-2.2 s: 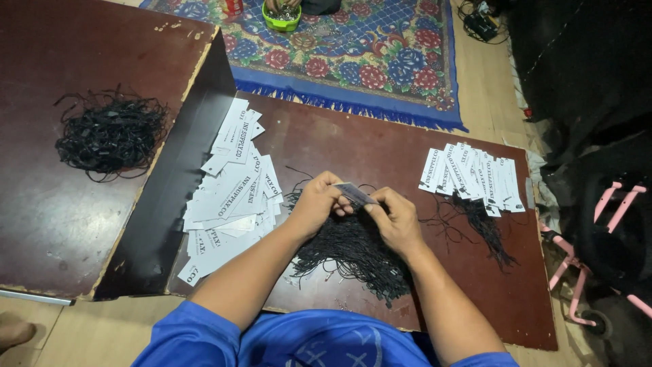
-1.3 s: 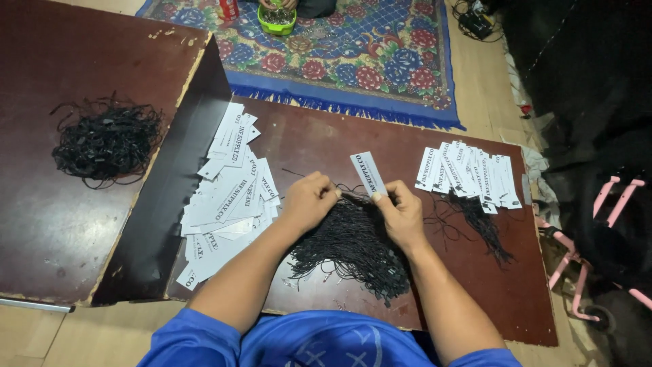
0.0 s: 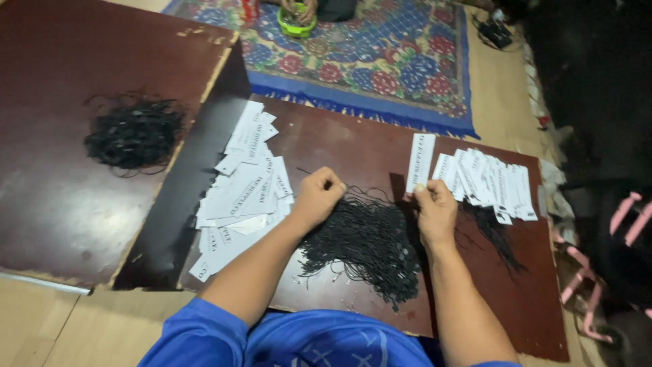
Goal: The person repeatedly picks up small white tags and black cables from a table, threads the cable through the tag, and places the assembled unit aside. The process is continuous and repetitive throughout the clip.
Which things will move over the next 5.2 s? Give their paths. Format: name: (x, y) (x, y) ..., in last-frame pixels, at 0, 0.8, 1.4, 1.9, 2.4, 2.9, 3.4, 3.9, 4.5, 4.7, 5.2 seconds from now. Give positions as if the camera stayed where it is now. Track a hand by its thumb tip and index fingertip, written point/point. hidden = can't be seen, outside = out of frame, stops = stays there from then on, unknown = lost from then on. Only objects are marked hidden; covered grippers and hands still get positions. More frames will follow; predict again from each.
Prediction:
white printed tag: (420, 163) (421, 163) (518, 179) (519, 184) (522, 190) stops
black tag string: (382, 195) (402, 195) hidden hidden hidden hidden hidden hidden hidden hidden hidden
left hand: (342, 186)/(339, 191) (359, 215)/(355, 217) (366, 214)/(372, 210) (359, 204)/(365, 202) (355, 199)/(360, 197) (344, 193)/(348, 182) (346, 198)/(349, 184) (352, 203)/(353, 189) stops
right hand: (418, 186)/(417, 187) (424, 187)/(424, 184) (514, 200)/(521, 189) (515, 205)/(514, 203) (449, 191)/(443, 185) (413, 204)/(412, 206) (413, 204)/(405, 197) (410, 203)/(404, 195) (408, 205)/(408, 201) (410, 205)/(408, 200) (403, 202)/(403, 198)

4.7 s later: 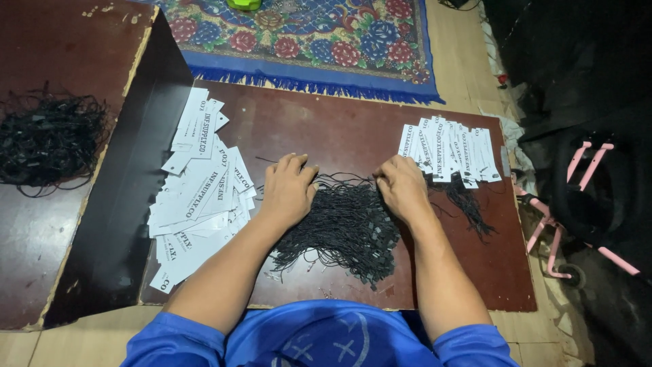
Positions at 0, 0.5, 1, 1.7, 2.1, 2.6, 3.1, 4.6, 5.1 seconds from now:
left hand: (314, 185)/(315, 170) (316, 186)/(315, 174) (316, 187)/(315, 174) (317, 187)/(315, 175) (339, 202)/(341, 193) (312, 174)/(313, 172) (331, 186)/(322, 188) (320, 177)/(310, 180) (319, 177)/(313, 179)
right hand: (379, 181)/(377, 176) (372, 180)/(372, 175) (374, 180)/(379, 180) (370, 177)/(367, 174) (348, 191)/(343, 191) (368, 177)/(366, 171) (340, 194)/(341, 177) (353, 182)/(356, 183) (355, 182)/(359, 182)

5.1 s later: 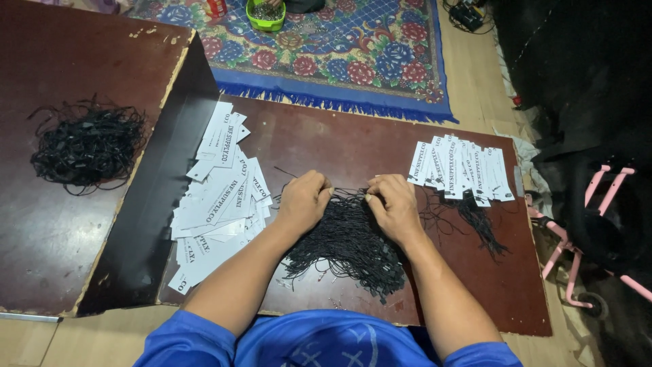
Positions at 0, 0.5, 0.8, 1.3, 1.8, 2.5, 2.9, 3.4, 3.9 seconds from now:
white printed tag: (227, 145) (227, 145) (227, 145) (227, 145) (227, 145) hidden hidden hidden (302, 147)
black tag string: hidden (352, 184) (356, 183) (350, 194) (352, 199) hidden hidden hidden hidden
left hand: (332, 189)/(327, 191) (326, 179)/(323, 185) (328, 182)/(322, 186) (350, 204)/(341, 205) (351, 204)/(346, 208) (251, 152)/(233, 145) (232, 155)/(218, 155) (236, 159)/(217, 156) (292, 160)/(286, 152)
right hand: (367, 195)/(371, 196) (377, 189)/(380, 190) (382, 190)/(382, 185) (350, 209)/(350, 204) (353, 205)/(353, 205) (360, 198)/(361, 198) (360, 198)/(362, 199) (361, 196)/(362, 198) (365, 195)/(365, 196)

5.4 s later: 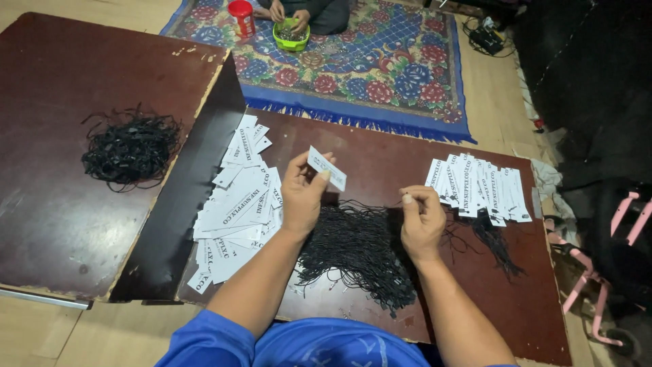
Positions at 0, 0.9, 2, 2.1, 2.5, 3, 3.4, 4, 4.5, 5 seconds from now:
white printed tag: (327, 168) (363, 218) (357, 236) (357, 237) (380, 185) (390, 176) (393, 175) (399, 172) (403, 171) (407, 169)
black tag string: hidden hidden hidden hidden (362, 194) (361, 189) (359, 185) (356, 182) stops
left hand: (331, 173)/(318, 153) (369, 207)/(380, 195) (368, 209)/(367, 216) (370, 205)/(367, 216) (339, 186)/(342, 189) (333, 180)/(335, 181) (324, 176)/(324, 175) (312, 168)/(313, 170) stops
right hand: (408, 193)/(406, 197) (385, 201)/(387, 204) (373, 215)/(374, 209) (371, 216)/(368, 211) (393, 202)/(390, 203) (395, 196)/(392, 198) (399, 195)/(396, 197) (402, 192)/(400, 194) (407, 192)/(405, 193) (409, 191)/(407, 191)

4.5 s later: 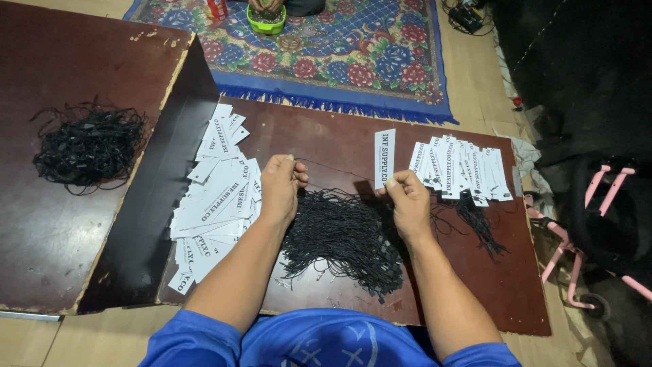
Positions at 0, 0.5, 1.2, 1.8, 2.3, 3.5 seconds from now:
white printed tag: (385, 158) (389, 156) (391, 155) (396, 154) (412, 150) (496, 169)
black tag string: (339, 170) (339, 169) (339, 168) (344, 176) (372, 192) (428, 201)
left hand: (292, 158)/(293, 161) (288, 158)/(290, 160) (283, 156)/(285, 159) (298, 162)/(299, 165) (327, 181)/(325, 189) (324, 187)/(321, 191)
right hand: (390, 180)/(388, 181) (392, 178)/(390, 179) (395, 178)/(392, 178) (397, 176)/(396, 179) (416, 176)/(413, 177) (488, 189)/(482, 193)

